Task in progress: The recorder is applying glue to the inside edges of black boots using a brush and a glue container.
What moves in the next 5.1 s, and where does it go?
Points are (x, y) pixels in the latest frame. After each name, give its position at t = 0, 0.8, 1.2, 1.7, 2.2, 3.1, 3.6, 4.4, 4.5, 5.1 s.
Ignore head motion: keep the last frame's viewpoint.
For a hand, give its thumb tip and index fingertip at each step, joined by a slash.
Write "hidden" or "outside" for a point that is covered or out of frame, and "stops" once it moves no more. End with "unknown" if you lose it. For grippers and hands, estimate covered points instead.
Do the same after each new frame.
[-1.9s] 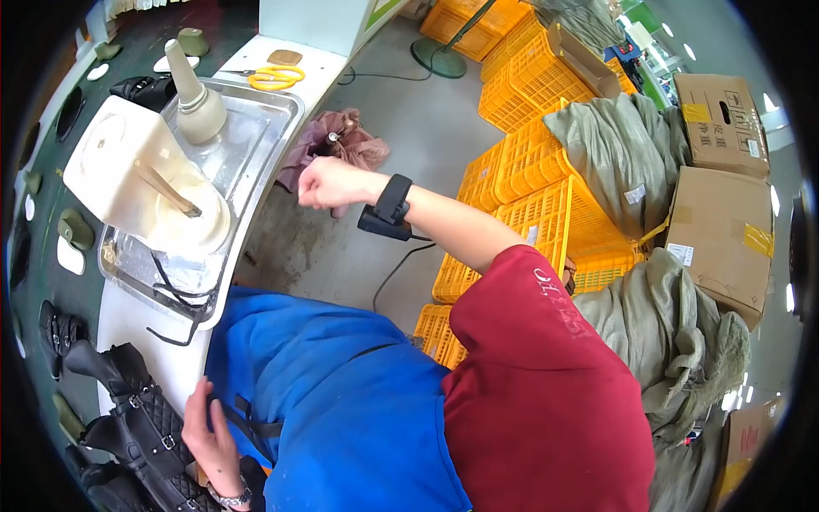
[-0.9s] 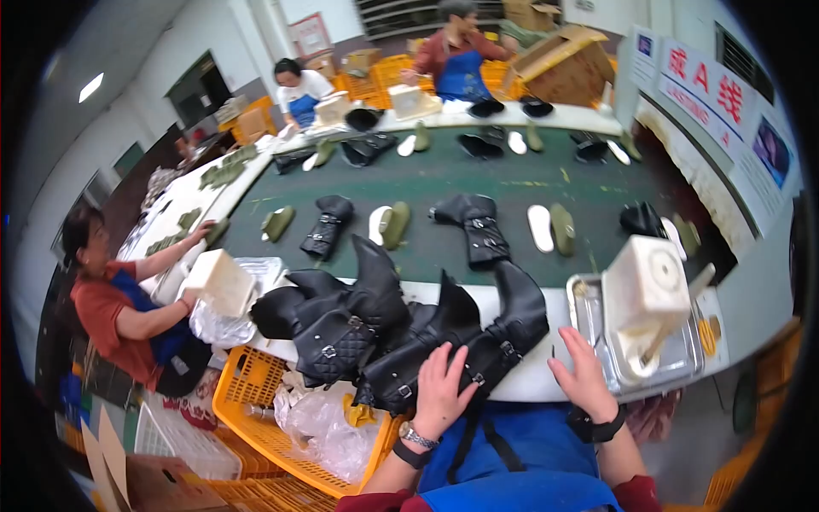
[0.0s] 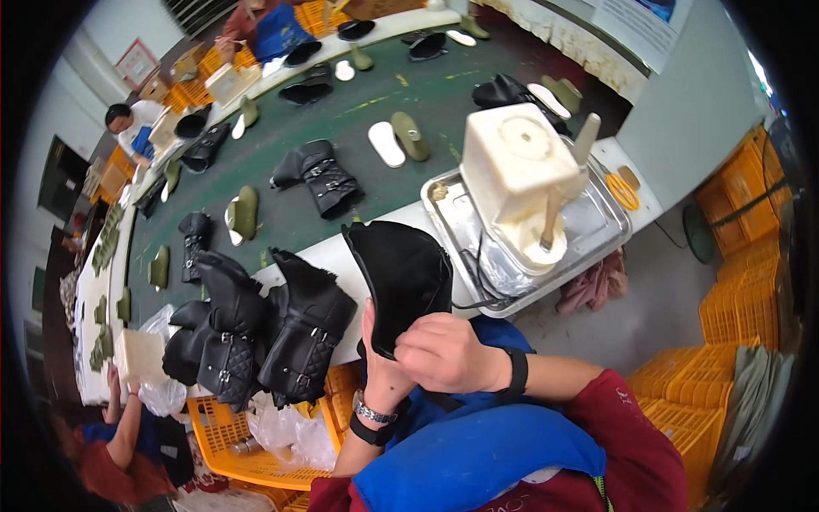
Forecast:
black buckled boot upper: (399, 288) (431, 278) (358, 277) (420, 329) (445, 323) (484, 320) (468, 316) (502, 282) (498, 280) (476, 275)
wooden-handled glue brush: (550, 218) (550, 218) (550, 218) (563, 213) (593, 221) (601, 200) (594, 208) (565, 196) (560, 198) (552, 208)
left hand: (425, 354)/(397, 312) (427, 344)/(368, 295) (364, 352)/(356, 301) (389, 386)/(398, 341) (424, 372)/(429, 322) (463, 348)/(459, 289) (443, 364)/(437, 298) (485, 337)/(480, 279) (482, 332)/(479, 281) (463, 330)/(462, 279)
right hand: (402, 361)/(404, 353) (429, 344)/(425, 315) (552, 235)/(557, 217) (549, 219)/(556, 220) (580, 224)/(583, 225) (574, 221)/(569, 214) (566, 224)/(566, 221) (539, 209)/(544, 210) (537, 211)/(541, 212) (528, 220)/(540, 226)

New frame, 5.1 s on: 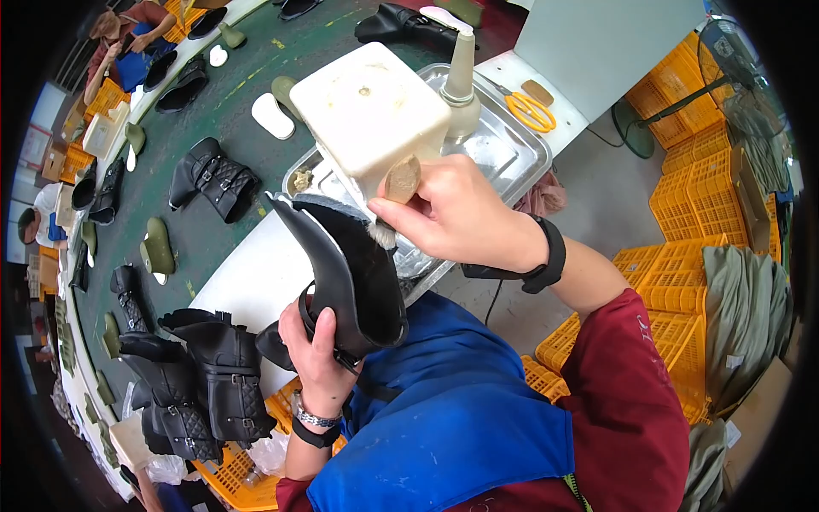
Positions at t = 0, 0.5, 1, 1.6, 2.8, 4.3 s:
black buckled boot upper: (340, 289) (325, 288) (319, 291) (295, 284) (308, 303) (349, 361)
wooden-handled glue brush: (397, 196) (409, 196) (390, 230) (391, 282) (404, 195) (476, 168)
left hand: (364, 333)/(324, 302) (351, 333)/(310, 301) (347, 332)/(306, 305) (306, 316)/(285, 309) (331, 339)/(299, 331) (295, 409)/(330, 361)
right hand: (380, 209)/(403, 207) (383, 214)/(390, 212) (376, 239)/(378, 230) (373, 302)/(377, 296) (380, 198)/(382, 200) (461, 169)/(461, 178)

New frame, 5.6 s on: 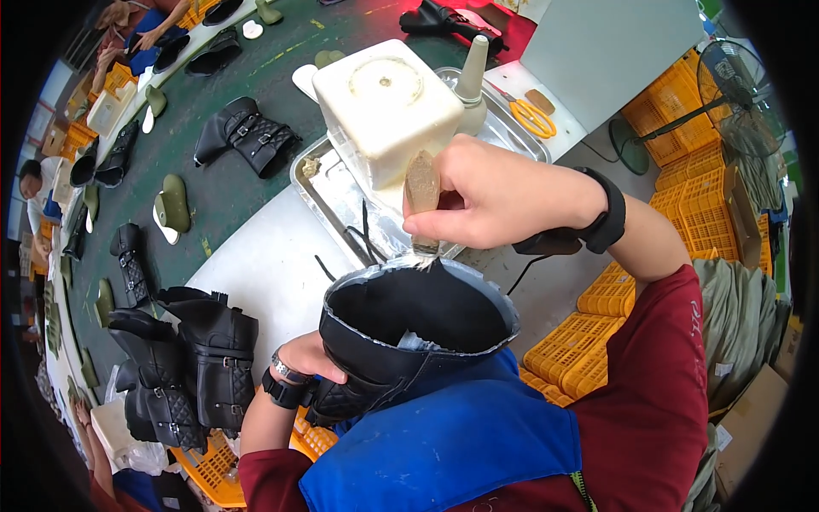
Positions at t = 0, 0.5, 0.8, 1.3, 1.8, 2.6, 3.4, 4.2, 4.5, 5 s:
black buckled boot upper: (399, 343) (397, 347) (391, 350) (378, 348) (254, 249) (282, 273) (250, 314) (228, 338) (198, 356) (158, 378)
wooden-handled glue brush: (422, 207) (368, 215) (415, 202) (439, 188) (473, 154) (374, 267) (441, 192) (407, 203) stops
left hand: (337, 383)/(377, 340) (339, 389)/(379, 345) (334, 398)/(370, 347) (322, 407)/(347, 350) (284, 309)/(232, 279) (289, 306)/(259, 306) (213, 338)/(245, 272) (214, 409)/(232, 341) (264, 424)/(237, 392) (210, 442)/(190, 428)
right hand: (416, 228)/(426, 221) (363, 240)/(371, 236) (406, 216)/(417, 220) (423, 203)/(433, 207) (476, 129)/(457, 152) (358, 280)/(359, 268) (435, 203)/(437, 197) (298, 349)/(289, 343) (261, 372)/(257, 367) (260, 388)/(244, 373)

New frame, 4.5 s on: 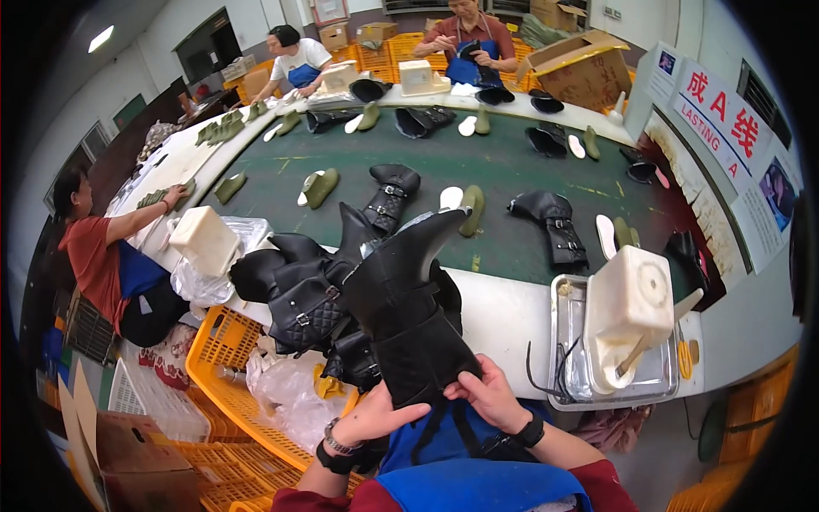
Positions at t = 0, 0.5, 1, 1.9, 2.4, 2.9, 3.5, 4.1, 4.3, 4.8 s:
black buckled boot upper: (409, 314) (369, 289) (239, 220) (277, 168) (284, 183) (299, 182) stops
black buckled boot upper: (361, 361) (361, 361) (361, 361) (361, 361) (361, 361) (361, 361) (407, 324) (452, 331) (497, 329) (556, 343)
left hand: (425, 404)/(424, 366) (360, 371)/(353, 344) (239, 275)/(233, 246) (265, 185)/(263, 183) (278, 223)/(276, 207) (284, 177)/(288, 147) (423, 365)/(412, 305) (437, 382)/(434, 329) (483, 395)/(490, 347) (498, 408)/(511, 361)
right hand: (462, 374)/(457, 367) (432, 380)/(427, 360) (464, 363)/(461, 358) (474, 363)/(474, 355) (469, 360)/(473, 349) (456, 351)/(458, 348) (448, 359)/(456, 342) (454, 355)/(463, 340) (477, 370)/(483, 357) (491, 392)/(501, 364)

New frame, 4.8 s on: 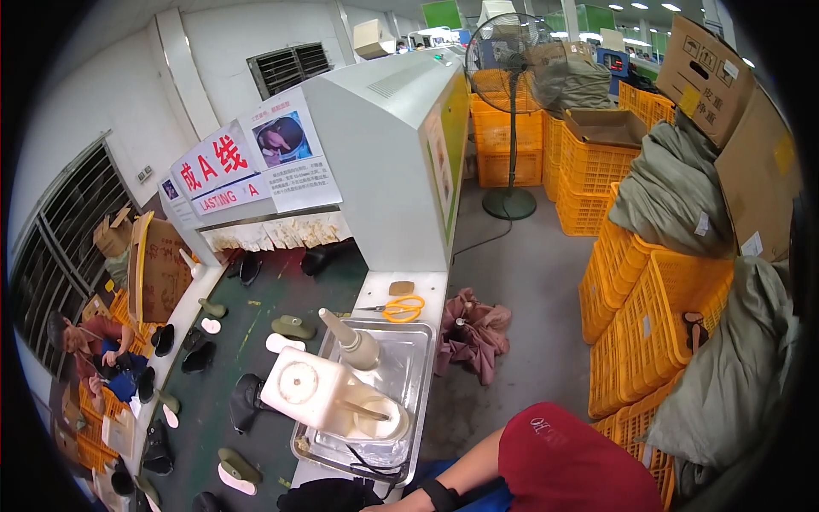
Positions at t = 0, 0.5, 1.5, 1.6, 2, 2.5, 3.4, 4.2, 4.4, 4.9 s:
black buckled boot upper: (330, 497) (322, 502) (330, 506) (331, 506) (332, 503) (331, 498) outside outside outside (341, 511)
left hand: outside outside outside outside outside/(322, 511) outside/(319, 508) outside outside outside outside

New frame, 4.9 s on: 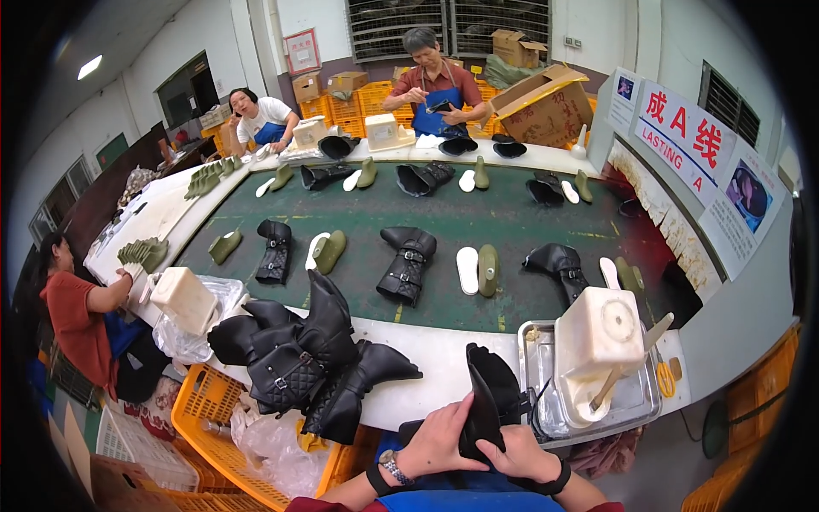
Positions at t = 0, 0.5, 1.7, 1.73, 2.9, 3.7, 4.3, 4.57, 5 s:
wooden-handled glue brush: (605, 388) (605, 388) (605, 388) (605, 388) (603, 387) (625, 396) (642, 393) (664, 384) (661, 389)
black buckled boot upper: (486, 403) (492, 403) (508, 407) (509, 408) (476, 395) (500, 408) hidden hidden hidden
left hand: (486, 461)/(469, 392) (479, 449)/(483, 395) (490, 457)/(497, 394) (490, 458)/(497, 393) (448, 411)/(478, 398) (474, 414)/(506, 392) unknown
right hand: (475, 449)/(489, 447) (473, 444)/(483, 442) (538, 424)/(527, 426) (538, 425)/(526, 428) (595, 394)/(601, 383) (623, 393)/(624, 396) (640, 388)/(637, 394) (661, 382)/(655, 382) (647, 395)/(640, 390)

